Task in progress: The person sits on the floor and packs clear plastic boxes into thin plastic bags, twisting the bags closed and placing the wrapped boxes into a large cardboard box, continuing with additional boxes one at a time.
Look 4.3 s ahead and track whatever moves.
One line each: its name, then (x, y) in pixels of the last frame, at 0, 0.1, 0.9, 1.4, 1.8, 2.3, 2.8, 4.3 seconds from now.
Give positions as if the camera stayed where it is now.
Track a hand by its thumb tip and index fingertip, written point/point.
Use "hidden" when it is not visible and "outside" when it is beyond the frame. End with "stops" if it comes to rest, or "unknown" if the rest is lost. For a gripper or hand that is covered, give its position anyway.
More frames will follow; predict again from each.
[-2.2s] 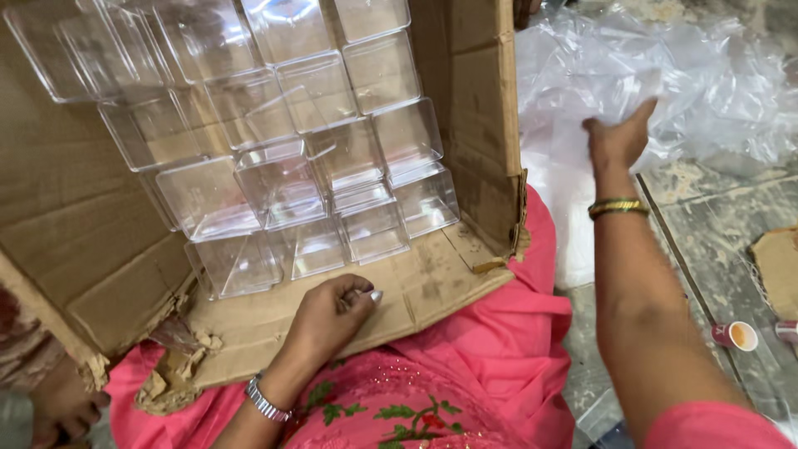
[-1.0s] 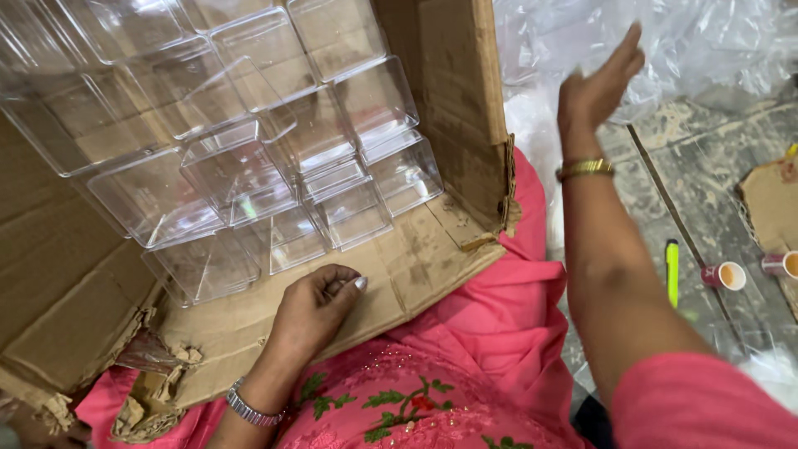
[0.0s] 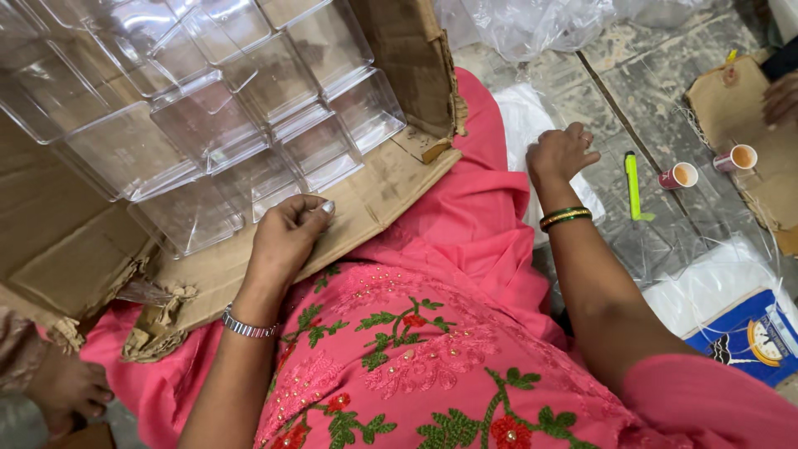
bundle of thin plastic bags: (536, 150) (536, 150) (536, 150) (536, 150) (536, 150) (536, 150) (544, 150) (565, 111)
left hand: (331, 211)/(329, 213) (331, 212)/(331, 214) (335, 208)/(336, 213) (335, 209)/(337, 215) (336, 210)/(338, 215) (336, 208)/(338, 213) (335, 206)/(336, 210) (344, 192)/(335, 196)
right hand: (534, 146)/(541, 142) (523, 149)/(538, 149) (513, 161)/(501, 149) (536, 147)/(550, 131) (553, 143)/(556, 142) (548, 146)/(552, 143) (536, 148)/(546, 146) (612, 91)/(618, 88)

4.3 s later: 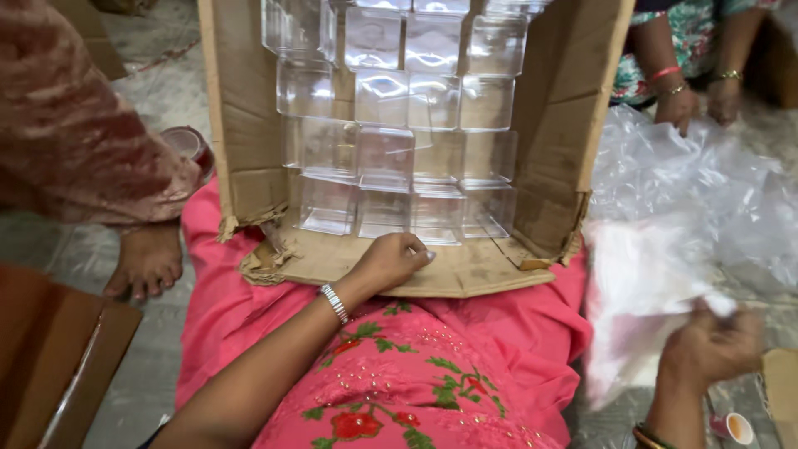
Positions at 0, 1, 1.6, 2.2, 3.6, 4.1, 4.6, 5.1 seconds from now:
bundle of thin plastic bags: (642, 299) (634, 294) (632, 319) (649, 337) (536, 262) (452, 269) (436, 255) (459, 264)
left hand: (432, 257)/(419, 256) (424, 257)/(415, 260) (417, 258)/(411, 263) (521, 307)/(533, 270) (461, 236)/(466, 215) (430, 236)/(449, 210) (398, 237)/(414, 221) (380, 242)/(374, 184)
right hand: (682, 310)/(689, 311) (675, 293)/(690, 292) (697, 307)/(715, 307) (707, 317)/(719, 326) (604, 207)/(608, 177) (519, 206)/(511, 184) (478, 227)/(468, 215) (492, 225)/(473, 231)

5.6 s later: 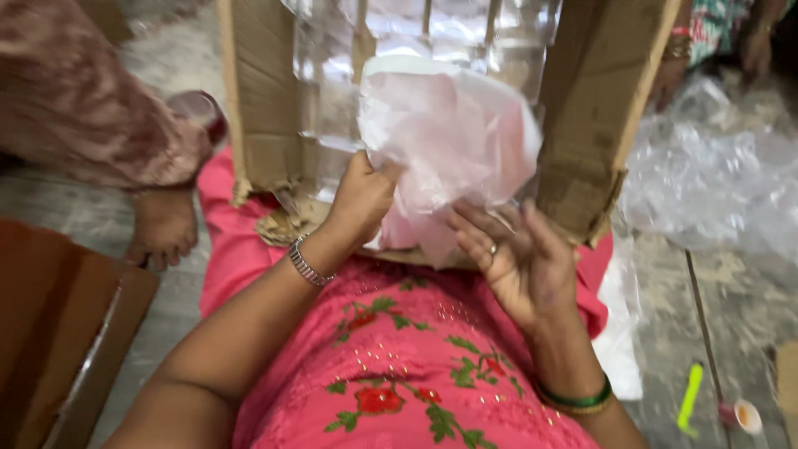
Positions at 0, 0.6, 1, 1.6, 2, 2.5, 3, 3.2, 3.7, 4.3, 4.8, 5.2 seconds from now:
bundle of thin plastic bags: (446, 150) (459, 175) (460, 193) (461, 196) (456, 186) (437, 180) (426, 223) (440, 241) (432, 241) (394, 212) (404, 254) (401, 267)
left hand: (407, 160)/(416, 149) (414, 181)/(432, 179) (420, 174)/(438, 171) (410, 175)/(440, 170) (415, 140)/(426, 132) (408, 128)/(403, 118) (422, 173)/(441, 175) (410, 208)/(425, 196) (409, 204)/(426, 192) (379, 150)/(376, 127) (421, 167)/(397, 132) (404, 202)/(389, 188)
right hand: (531, 206)/(494, 195) (530, 140)/(527, 142) (544, 151)/(538, 153) (486, 201)/(479, 194) (471, 208)/(471, 205) (453, 223)/(476, 184) (402, 244)/(417, 232) (458, 188)/(458, 196) (449, 208)/(448, 198) (402, 259)/(397, 239) (421, 207)/(432, 178) (443, 232)/(448, 216)

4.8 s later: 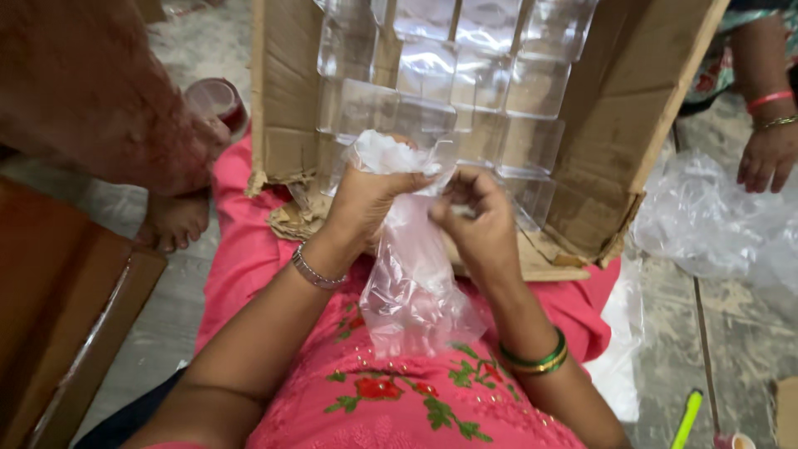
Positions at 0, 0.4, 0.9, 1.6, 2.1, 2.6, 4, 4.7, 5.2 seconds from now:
bundle of thin plastic bags: (409, 256) (404, 268) (422, 282) (391, 250) (404, 256) (406, 275) (285, 260) (365, 250) (379, 260)
clear plastic box: (424, 131) (424, 131) (424, 131) (424, 150) (456, 160) (481, 214) (667, 258) hidden hidden
thin clear plastic bag: hidden (429, 246) (447, 249) (422, 157) (453, 163) (481, 223) (670, 250) hidden hidden
thin clear plastic bag: hidden hidden hidden hidden hidden hidden hidden (388, 171) (407, 188)
left hand: (432, 170)/(411, 134) (412, 204)/(399, 189) (424, 191)/(426, 194) (397, 137)/(382, 137) (417, 126)/(420, 125) (454, 166)/(461, 155) (273, 133)/(285, 130) (364, 142)/(354, 130) (371, 148)/(356, 137)
right hand: (429, 210)/(443, 182) (450, 237)/(455, 221) (480, 203)/(468, 211) (451, 144)/(456, 106) (505, 144)/(511, 113) (545, 198)/(530, 157) (697, 272)/(684, 271) (413, 152)/(411, 141) (443, 162)/(436, 160)

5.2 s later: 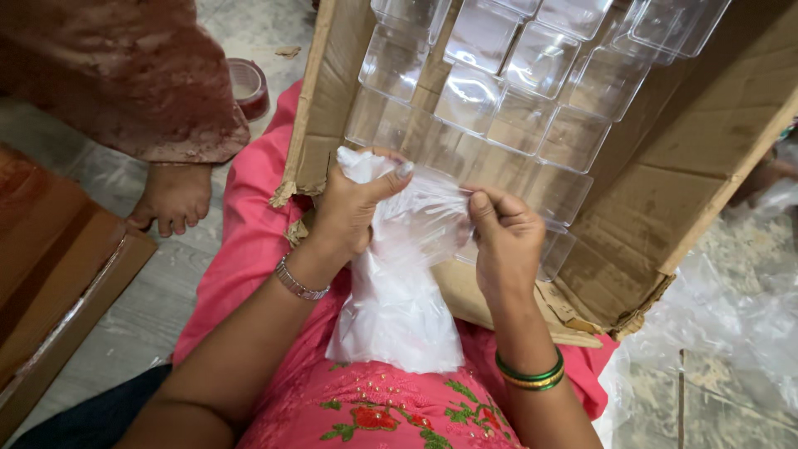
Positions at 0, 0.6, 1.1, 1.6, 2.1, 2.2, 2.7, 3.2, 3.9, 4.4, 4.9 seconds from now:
bundle of thin plastic bags: (393, 287) (396, 288) (359, 226) (399, 253) (396, 277) (393, 277) (429, 219) (394, 316) (420, 321) (423, 324) (395, 293)
clear plastic box: (401, 135) (401, 135) (403, 143) (469, 177) (467, 211) (459, 213) (443, 346) (474, 274) (498, 282) (498, 282) (451, 323)
thin clear plastic bag: (434, 218) (451, 189) (403, 140) (471, 182) (477, 225) (469, 233) (446, 350) (475, 283) (500, 301) (500, 292) (450, 323)
left hand: (407, 172)/(392, 156) (399, 152)/(406, 152) (382, 103)/(369, 110) (441, 123)/(435, 147) (448, 154)/(445, 160) (445, 161)/(442, 163) (456, 224)/(452, 226) (457, 209)/(470, 207) (455, 204)/(456, 218) (469, 209)/(469, 219) (472, 229)/(466, 233)
right hand: (475, 199)/(468, 195) (555, 138)/(547, 150) (436, 138)/(430, 135) (505, 171)/(464, 155) (493, 238)/(476, 194) (514, 232)/(468, 206) (503, 304)/(439, 311) (583, 270)/(531, 246) (565, 267)/(501, 247) (560, 270)/(503, 242) (532, 299)/(480, 263)

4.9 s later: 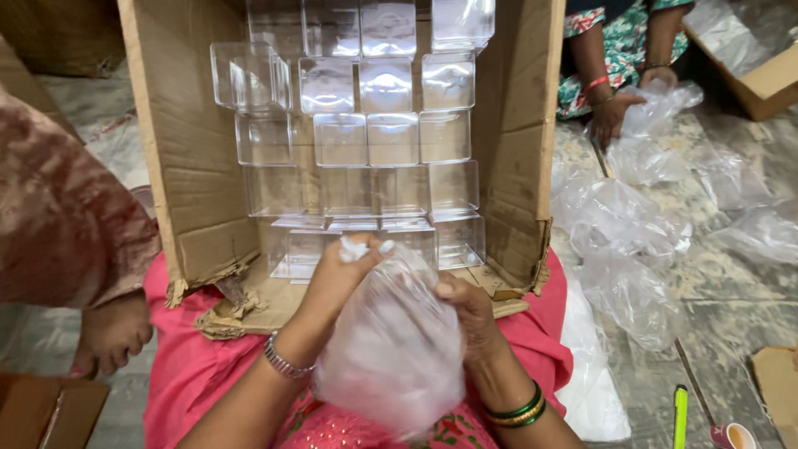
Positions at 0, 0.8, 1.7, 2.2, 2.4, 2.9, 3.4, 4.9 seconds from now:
bundle of thin plastic bags: (339, 337) (342, 357) (351, 357) (367, 344) (364, 334) (362, 341) (343, 350) (168, 348)
clear plastic box: (393, 343) (414, 355) (441, 320) (437, 259) (412, 233) (407, 236) (417, 318) hidden
thin clear plastic bag: (393, 343) (414, 357) (440, 307) (437, 255) (412, 233) (405, 238) (415, 321) hidden
large cardboard box: (352, 137) (352, 137) (352, 137) (352, 137) (352, 137) (352, 137) (352, 137) (381, 115)
left hand: (387, 250)/(385, 256) (404, 254)/(404, 257) (382, 283)/(428, 250) (386, 249)/(421, 245) (372, 226)/(404, 229) (359, 226)/(402, 226) (407, 290)/(411, 258) (226, 250)/(203, 242)
right hand: (441, 291)/(395, 279) (455, 260)/(435, 272) (469, 213)/(463, 220) (480, 199)/(476, 192) (450, 262)/(469, 217) (498, 214)/(484, 199) (456, 307)/(433, 259) (536, 189)/(552, 162)

